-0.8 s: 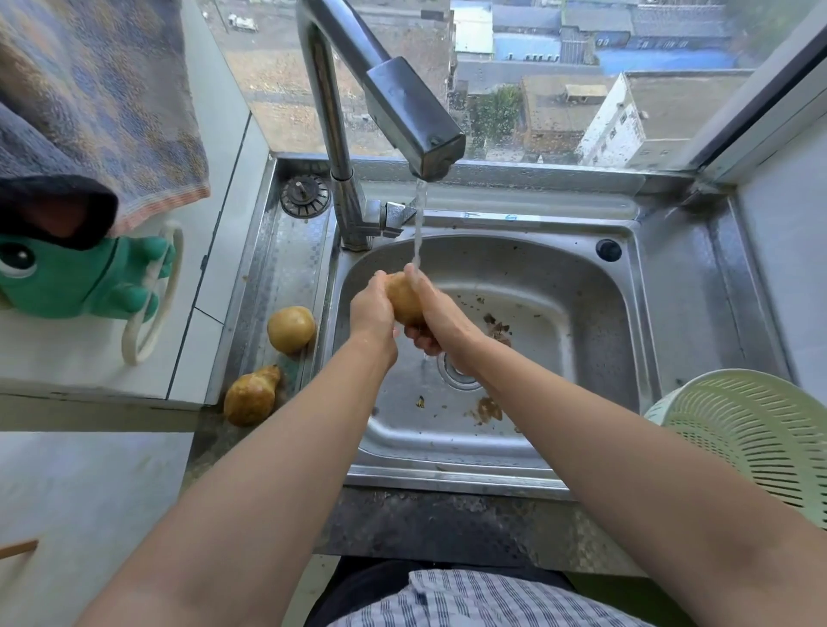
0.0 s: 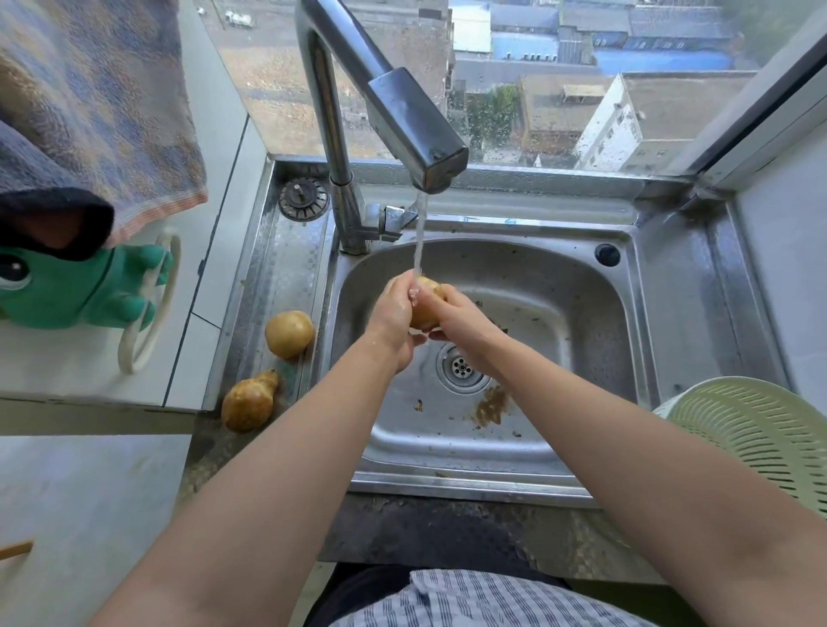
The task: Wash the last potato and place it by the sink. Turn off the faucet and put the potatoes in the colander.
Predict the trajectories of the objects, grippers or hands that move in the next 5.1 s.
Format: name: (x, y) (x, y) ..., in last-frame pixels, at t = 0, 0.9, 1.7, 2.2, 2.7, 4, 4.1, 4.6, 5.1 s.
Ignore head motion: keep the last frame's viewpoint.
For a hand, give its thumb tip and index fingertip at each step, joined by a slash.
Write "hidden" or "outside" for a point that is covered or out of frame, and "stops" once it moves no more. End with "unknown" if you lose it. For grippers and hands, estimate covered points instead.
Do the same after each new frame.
smooth oval potato: (425, 303) (454, 301) (331, 311) (279, 300) (290, 286) (290, 286) (290, 286) (289, 303) (297, 305)
round yellow potato: (289, 334) (289, 334) (289, 334) (289, 334) (289, 334) hidden hidden hidden (264, 343)
left hand: (412, 277)/(428, 277) (422, 277)/(441, 284) (294, 334)/(291, 302) (282, 333)/(259, 308) (366, 245)/(325, 217) (346, 230)/(338, 200) (350, 237)/(328, 197) (307, 371)/(265, 326) (284, 380)/(260, 334)
right hand: (410, 284)/(410, 298) (453, 274)/(444, 294) (322, 294)/(344, 297) (288, 313)/(297, 282) (406, 221)/(420, 231) (388, 210)/(398, 200) (390, 221)/(402, 210) (305, 321)/(273, 278) (282, 318)/(308, 284)

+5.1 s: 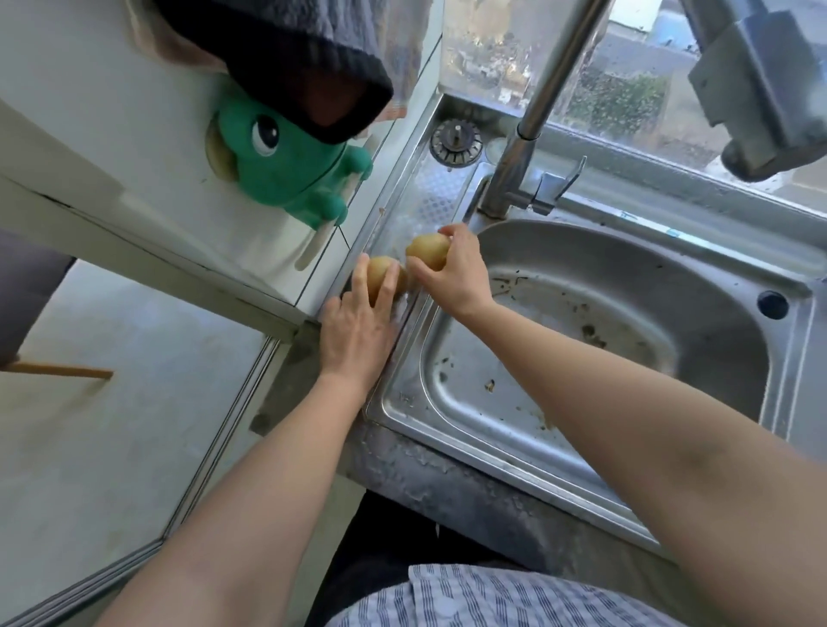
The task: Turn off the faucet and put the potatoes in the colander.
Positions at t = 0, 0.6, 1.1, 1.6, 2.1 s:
smooth oval potato: (429, 251) (443, 270) outside outside outside
round yellow potato: (382, 277) (393, 273) (771, 300) outside outside
left hand: (392, 318)/(383, 267) (400, 296)/(401, 252) (759, 328)/(794, 262) outside outside
right hand: (410, 258)/(440, 233) (432, 253)/(447, 269) outside/(790, 337) outside outside

